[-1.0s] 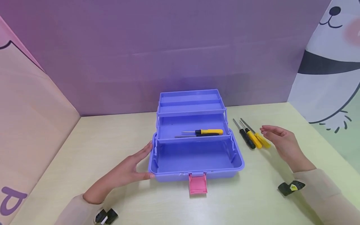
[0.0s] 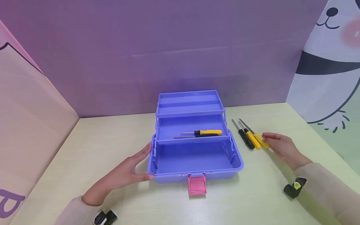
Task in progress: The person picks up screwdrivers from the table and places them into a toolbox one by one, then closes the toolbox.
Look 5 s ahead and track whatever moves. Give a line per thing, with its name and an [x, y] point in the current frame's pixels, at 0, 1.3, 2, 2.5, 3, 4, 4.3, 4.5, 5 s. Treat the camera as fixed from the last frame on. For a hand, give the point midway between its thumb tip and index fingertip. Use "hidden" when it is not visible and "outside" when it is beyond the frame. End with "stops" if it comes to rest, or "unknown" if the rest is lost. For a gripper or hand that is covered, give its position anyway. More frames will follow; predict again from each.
long yellow screwdriver: [255, 134] [255, 134] [257, 134] [259, 134] [265, 131] [255, 124] [253, 123] [253, 122] [246, 124]

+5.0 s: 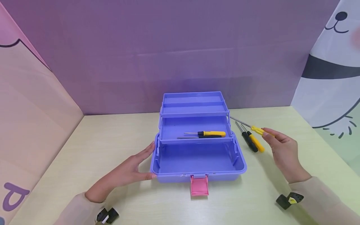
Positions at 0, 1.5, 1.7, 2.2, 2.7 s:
long yellow screwdriver: [250, 126] [254, 122] [250, 123] [237, 124] [227, 125]
right hand: [255, 130] [261, 126] [258, 126] [245, 126] [233, 125]

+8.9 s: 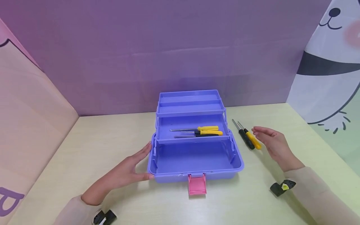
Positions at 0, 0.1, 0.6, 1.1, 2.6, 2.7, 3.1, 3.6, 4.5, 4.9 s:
short yellow and black screwdriver: [249, 135] [249, 135] [249, 135] [249, 135] [250, 134] [250, 134] [255, 127] [253, 126] [248, 122] [248, 122]
right hand: [247, 130] [247, 131] [249, 133] [247, 136] [248, 137] [249, 136] [254, 131] [254, 128] [249, 124] [249, 123]

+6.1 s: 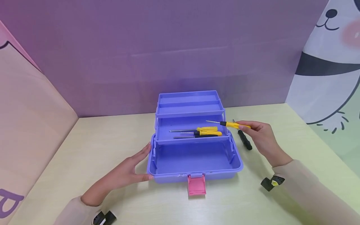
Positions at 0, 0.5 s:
short yellow and black screwdriver: [229, 124] [221, 123]

